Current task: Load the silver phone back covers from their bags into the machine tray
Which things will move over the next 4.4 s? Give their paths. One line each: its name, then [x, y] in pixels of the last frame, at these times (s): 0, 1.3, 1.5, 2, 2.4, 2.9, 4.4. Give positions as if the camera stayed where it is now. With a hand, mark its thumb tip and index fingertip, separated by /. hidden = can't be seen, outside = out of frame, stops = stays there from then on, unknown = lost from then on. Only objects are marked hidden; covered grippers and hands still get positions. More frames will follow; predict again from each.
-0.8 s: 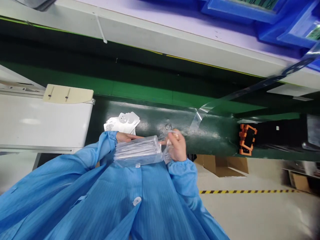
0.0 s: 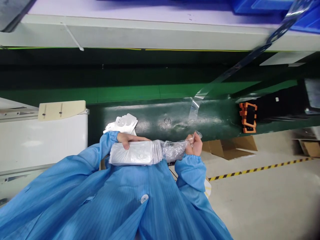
stack of bagged phone covers: [136, 153] hidden hidden [151, 130] [152, 135] [149, 134] [134, 139]
clear outer plastic wrap: [176, 149] [159, 139] [160, 149] hidden hidden hidden hidden
right hand: [197, 129]/[198, 140] [153, 139]/[153, 140] [164, 135]/[166, 140] unknown

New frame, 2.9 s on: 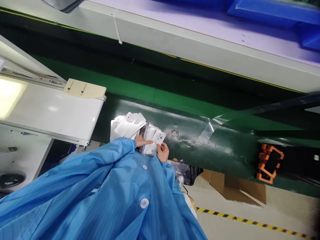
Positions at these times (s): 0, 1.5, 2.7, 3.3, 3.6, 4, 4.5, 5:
stack of bagged phone covers: [153, 140] [136, 140] [40, 139] stops
clear plastic bag: hidden [125, 144] [58, 162] [29, 169] [29, 165] [39, 169] [40, 167] [52, 157]
silver phone back cover: hidden hidden [68, 116] [39, 112] [22, 110] stops
silver phone back cover: hidden hidden [60, 158] [32, 165] [32, 160] [75, 118] [74, 113] [61, 111]
left hand: [153, 143]/[148, 134] [128, 132]/[135, 133] [55, 157]/[72, 151] [24, 163]/[42, 153] [19, 158]/[42, 148] [41, 160]/[50, 156] [33, 159]/[52, 151] [48, 150]/[66, 135]
right hand: [158, 143]/[159, 142] [145, 141]/[147, 141] [68, 102]/[78, 101] [47, 117]/[48, 113] [26, 126]/[31, 122] [63, 103]/[75, 104] [70, 122]/[70, 115] [45, 135]/[42, 125]

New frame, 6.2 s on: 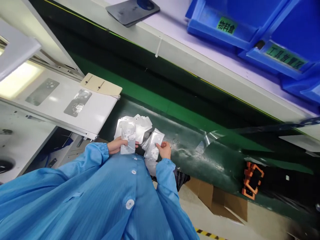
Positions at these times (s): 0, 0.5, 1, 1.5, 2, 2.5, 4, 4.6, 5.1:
clear plastic bag: [128, 137] [116, 136] [95, 146] [75, 152] [55, 152] [62, 146] hidden hidden hidden
silver phone back cover: hidden hidden [94, 136] [81, 131] [84, 108] [73, 101] stops
silver phone back cover: hidden hidden hidden hidden [55, 150] [62, 142] [135, 128] hidden hidden
pile of silver phone covers: [136, 127] [136, 127] [136, 127] [136, 127] [136, 127] [136, 127] [127, 131] [131, 130] [131, 131]
left hand: [129, 147]/[137, 142] [121, 136]/[128, 132] [93, 146]/[108, 147] [77, 148]/[88, 148] [59, 150]/[72, 147] [60, 148]/[78, 145] [109, 137]/[112, 134] [115, 140]/[118, 134] [128, 140]/[130, 133]
right hand: [158, 145]/[163, 146] [152, 141]/[157, 142] [107, 124]/[113, 123] [85, 113]/[93, 112] [83, 113]/[88, 107] [71, 116]/[75, 115] [123, 125]/[126, 124] [137, 125]/[141, 118] [140, 126]/[140, 117]

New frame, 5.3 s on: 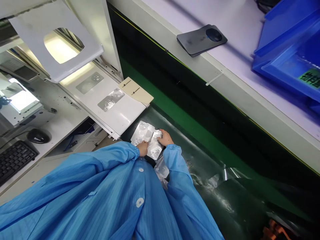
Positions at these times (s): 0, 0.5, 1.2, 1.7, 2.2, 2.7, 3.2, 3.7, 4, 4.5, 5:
clear plastic bag: hidden [158, 178] [168, 190] hidden hidden hidden hidden hidden hidden hidden hidden
clear plastic bag: hidden hidden [169, 162] [159, 161] [134, 169] [137, 177] [90, 157] [97, 159] [72, 167] [69, 164] [87, 156]
silver phone back cover: hidden hidden hidden [159, 159] [134, 168] [142, 170] [141, 135] hidden hidden hidden hidden
silver phone back cover: hidden hidden hidden hidden hidden hidden [89, 156] [98, 154] [115, 112] [116, 106] [112, 105]
left hand: [146, 149]/[148, 145] [162, 170]/[160, 161] [165, 163]/[165, 157] [157, 164]/[160, 159] [132, 171]/[149, 168] [138, 193]/[143, 199] [94, 158]/[106, 155] [100, 165]/[110, 161] [78, 168]/[85, 166] [75, 164]/[82, 162] [92, 158]/[102, 155]
right hand: [159, 137]/[160, 129] [162, 180]/[160, 181] [181, 175]/[179, 175] [203, 204]/[197, 195] [164, 212]/[159, 197] [152, 158]/[153, 156] [149, 124]/[148, 125] [108, 135]/[112, 136] [120, 102]/[123, 99] [112, 117]/[112, 111] [98, 134]/[96, 122]

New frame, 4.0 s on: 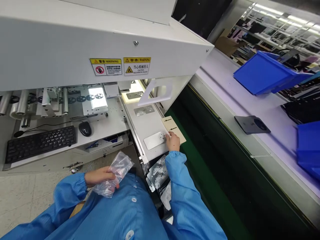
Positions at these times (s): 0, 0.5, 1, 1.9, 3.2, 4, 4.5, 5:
clear plastic bag: [114, 175] [113, 171] [131, 171] hidden hidden hidden hidden hidden
clear plastic bag: hidden hidden hidden [184, 225] [163, 202] [127, 172] [129, 169] [138, 189]
silver phone back cover: [155, 140] [157, 135] [150, 120] stops
silver phone back cover: hidden hidden hidden hidden [165, 201] [160, 141] [160, 142] [158, 137]
silver phone back cover: hidden hidden hidden hidden hidden [129, 168] [131, 166] [158, 171]
left hand: [119, 179]/[121, 180] [119, 174]/[121, 174] [136, 176]/[140, 176] [186, 231]/[183, 225] [175, 202]/[179, 200] [132, 173]/[137, 173] [135, 173]/[140, 172] [146, 189]/[149, 187]
right hand: [166, 135]/[166, 133] [150, 142]/[152, 137] [146, 155]/[147, 144] unknown

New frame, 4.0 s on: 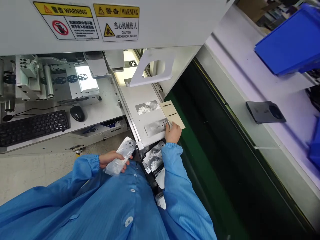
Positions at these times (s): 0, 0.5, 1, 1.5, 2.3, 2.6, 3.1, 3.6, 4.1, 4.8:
stack of bagged phone covers: [161, 178] [161, 178] [161, 178] [161, 178] [161, 178] [185, 219] [183, 216] [178, 210] [166, 206] hidden
clear plastic bag: [120, 157] [123, 155] [132, 173] [143, 178] [157, 237] hidden hidden hidden hidden hidden
clear bag with phone covers: hidden hidden hidden hidden [176, 204] [166, 190] [155, 179] [165, 184] [145, 184] [110, 154]
silver phone back cover: [122, 154] [124, 152] [153, 157] [159, 156] hidden hidden hidden hidden hidden hidden
silver phone back cover: hidden hidden hidden hidden hidden hidden hidden hidden [149, 181] [154, 124]
left hand: [125, 159]/[131, 158] [128, 159]/[134, 158] [139, 174]/[143, 172] [150, 185]/[155, 174] [171, 202]/[171, 200] [165, 194]/[171, 194] [166, 176]/[168, 178] [176, 186]/[175, 188] [153, 193]/[156, 195] [113, 155]/[122, 155]
right hand: [168, 124]/[171, 123] [150, 131]/[154, 127] [168, 147]/[166, 147] [153, 173]/[153, 166] outside [176, 204]/[177, 208] [183, 214]/[184, 211] [177, 205]/[179, 203] [165, 177]/[167, 174] [152, 126]/[158, 124]

